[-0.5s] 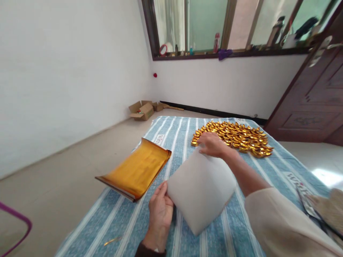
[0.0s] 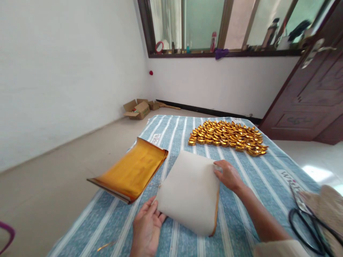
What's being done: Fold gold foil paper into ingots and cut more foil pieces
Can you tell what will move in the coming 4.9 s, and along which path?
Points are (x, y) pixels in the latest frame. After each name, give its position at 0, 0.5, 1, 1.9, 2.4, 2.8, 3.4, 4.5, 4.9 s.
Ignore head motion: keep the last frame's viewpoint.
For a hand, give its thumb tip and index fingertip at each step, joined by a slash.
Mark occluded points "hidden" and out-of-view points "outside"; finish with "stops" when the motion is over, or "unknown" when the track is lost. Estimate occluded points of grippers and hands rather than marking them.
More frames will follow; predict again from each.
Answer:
small bunch of white-backed gold foil sheets: (190, 191) (191, 194) (202, 162) (212, 199) (213, 193) (214, 180) stops
left hand: (159, 202)/(156, 198) (163, 211)/(158, 199) (166, 174)/(160, 165) (173, 224)/(170, 211) (191, 212)/(202, 191) (196, 200)/(202, 179) (199, 178)/(201, 167) (214, 186)/(208, 173) (212, 183)/(206, 171)
right hand: (217, 170)/(212, 164) (217, 189)/(210, 175) (224, 157)/(222, 150) (236, 214)/(227, 206) (233, 191)/(229, 197) (226, 175)/(223, 179) (225, 176)/(227, 169) (221, 169)/(217, 161) (221, 167)/(218, 162)

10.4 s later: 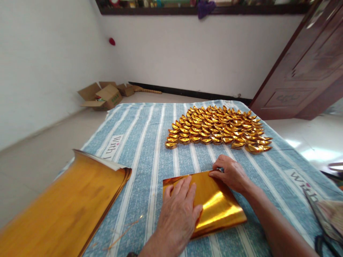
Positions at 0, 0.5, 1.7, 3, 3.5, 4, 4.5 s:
small bunch of white-backed gold foil sheets: (203, 203) (203, 204) (199, 205) (201, 212) (202, 212) (202, 214) (205, 213)
left hand: (200, 204)/(196, 185) (202, 204)/(196, 185) (209, 217)/(198, 186) (211, 243)/(200, 186) (198, 253)/(199, 190) outside/(198, 194) (170, 255)/(198, 195)
right hand: (211, 172)/(214, 174) (211, 170)/(214, 173) (200, 197)/(207, 177) (212, 234)/(204, 196) (217, 235)/(208, 194) (225, 235)/(214, 191) (232, 235)/(219, 190)

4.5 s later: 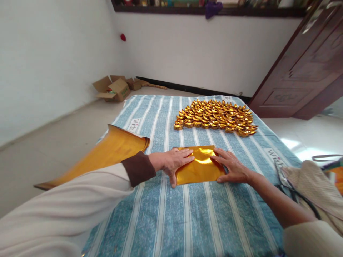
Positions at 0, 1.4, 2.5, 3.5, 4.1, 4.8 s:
black-handled scissors: (286, 183) (282, 183) (226, 185) (234, 186) (239, 185) (246, 176)
left hand: (175, 187)/(195, 159) (193, 182)/(201, 168) (233, 207)/(234, 210) (241, 219)/(242, 222) (250, 223)/(252, 223) (197, 145)/(199, 145)
right hand: (216, 182)/(210, 158) (261, 179)/(262, 180) (235, 199)/(233, 204) (244, 184)/(237, 195) (247, 181)/(233, 188) (247, 172)/(253, 188)

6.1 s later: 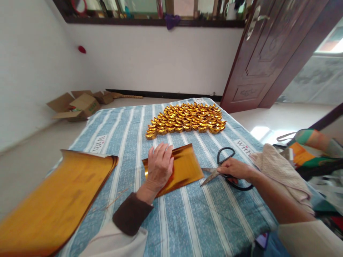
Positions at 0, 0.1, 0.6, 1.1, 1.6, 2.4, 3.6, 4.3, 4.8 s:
small bunch of white-backed gold foil sheets: (173, 170) (172, 170) (172, 168) (172, 160) stops
black-handled scissors: (221, 171) (221, 171) (219, 172) (213, 162) (213, 163) (213, 163) (214, 164) (218, 167) (212, 166)
left hand: (172, 157)/(175, 150) (178, 165)/(183, 156) (190, 181)/(193, 168) (190, 169)/(193, 160) (191, 169)/(193, 161) (191, 167)/(194, 161) (192, 168)/(193, 158) stops
right hand: (215, 171)/(229, 178) (215, 171)/(229, 178) (215, 170)/(226, 177) (212, 161)/(219, 168) (214, 163)/(215, 160) (214, 166)/(212, 160) (215, 167)/(213, 161) (220, 170)/(217, 164) (214, 168)/(211, 163)

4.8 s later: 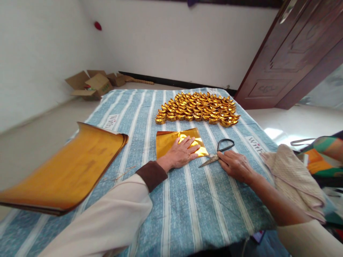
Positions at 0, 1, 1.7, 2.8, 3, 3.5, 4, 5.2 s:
black-handled scissors: (218, 157) (215, 159) (210, 159) (212, 163) (212, 162) (208, 161) (209, 164) (202, 166)
left hand: (198, 155)/(200, 147) (198, 154)/(200, 148) (198, 154)/(201, 148) (185, 152)/(187, 147) stops
right hand: (220, 160)/(217, 155) (217, 162)/(215, 157) (212, 162)/(210, 160) (214, 165)/(210, 161) (214, 165)/(210, 161) (209, 164)/(207, 161) (211, 167)/(208, 162) (203, 168)/(200, 165)

